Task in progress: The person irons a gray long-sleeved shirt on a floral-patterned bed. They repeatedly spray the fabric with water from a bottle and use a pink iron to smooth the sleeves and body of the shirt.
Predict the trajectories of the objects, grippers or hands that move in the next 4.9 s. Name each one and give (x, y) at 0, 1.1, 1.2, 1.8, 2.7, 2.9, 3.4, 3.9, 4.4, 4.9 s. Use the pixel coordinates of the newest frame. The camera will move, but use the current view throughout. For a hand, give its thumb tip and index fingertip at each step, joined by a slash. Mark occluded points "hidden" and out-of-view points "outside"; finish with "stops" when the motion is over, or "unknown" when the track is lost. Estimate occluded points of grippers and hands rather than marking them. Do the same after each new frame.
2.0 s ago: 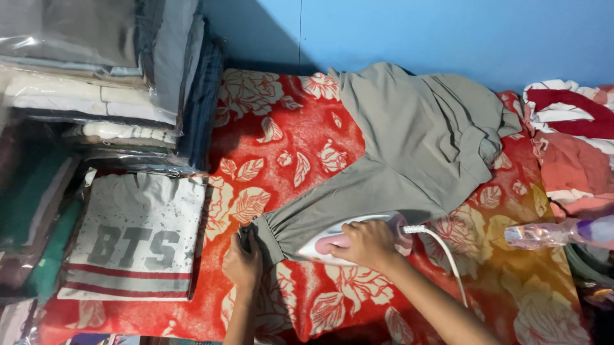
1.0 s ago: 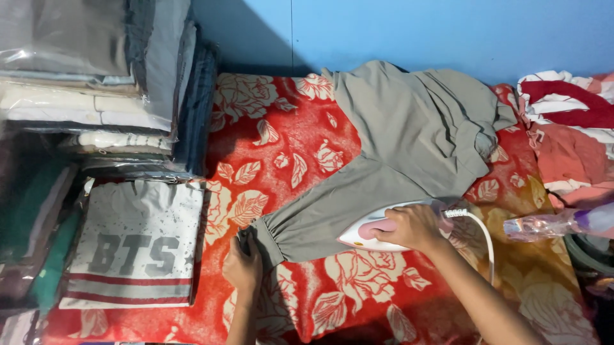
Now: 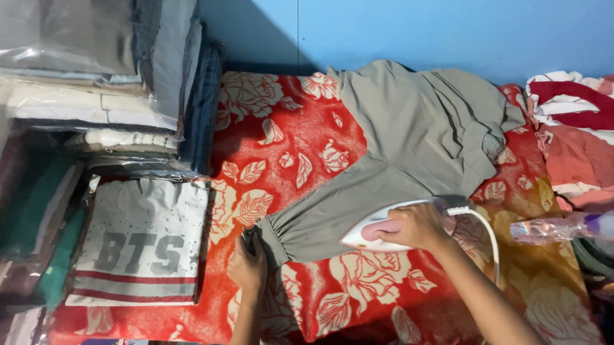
pink and white iron: (398, 227) (385, 230) (400, 225) (341, 243) (415, 210) (397, 199) (384, 193) (372, 195) (362, 198) (355, 199)
right hand: (376, 233)/(395, 227) (361, 236)/(382, 227) (377, 226)/(397, 219) (310, 249)/(337, 238) (397, 178)/(421, 195) (377, 172)/(401, 182) (362, 173)/(382, 175) (346, 190)/(370, 186) (337, 193)/(358, 187) (329, 197)/(352, 192)

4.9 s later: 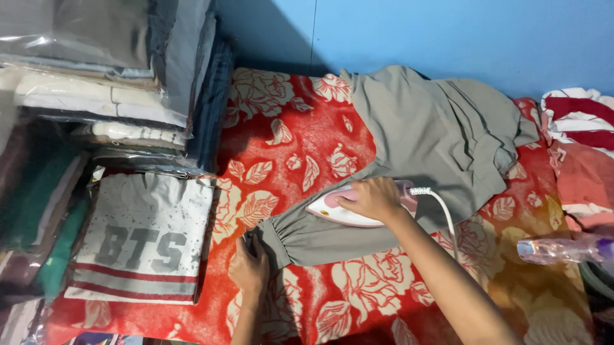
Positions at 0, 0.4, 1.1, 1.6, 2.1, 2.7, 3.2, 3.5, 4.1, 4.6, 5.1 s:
pink and white iron: (362, 205) (338, 216) (388, 211) (390, 214) (385, 208) (367, 208) (352, 214) (340, 217) (364, 210) (409, 210) (389, 215)
left hand: (254, 239)/(246, 247) (254, 241)/(245, 249) (253, 240)/(244, 249) (271, 231)/(267, 221) (294, 209)/(290, 208) (290, 210)/(285, 205) (281, 241)/(271, 223) (274, 242)/(270, 225) (276, 242)/(269, 225) (273, 247)/(270, 225) (272, 248)/(270, 225)
right hand: (335, 202)/(359, 197) (309, 217)/(334, 208) (365, 201)/(385, 198) (364, 206)/(387, 204) (361, 193)/(384, 195) (340, 204)/(363, 199) (326, 213)/(349, 206) (314, 220)/(337, 209) (335, 203)/(359, 199) (391, 182)/(413, 192) (363, 206)/(386, 204)

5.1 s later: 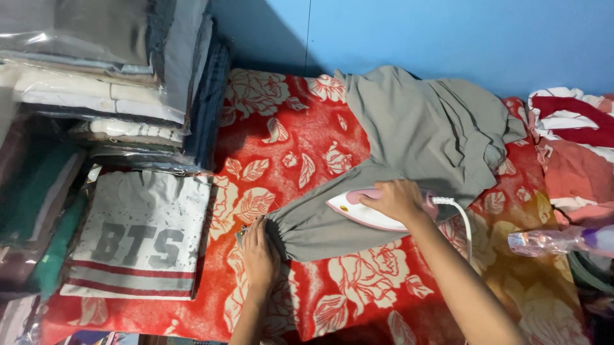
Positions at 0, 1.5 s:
pink and white iron: (382, 208) (339, 206)
right hand: (356, 199)/(379, 197) (314, 210)/(337, 198)

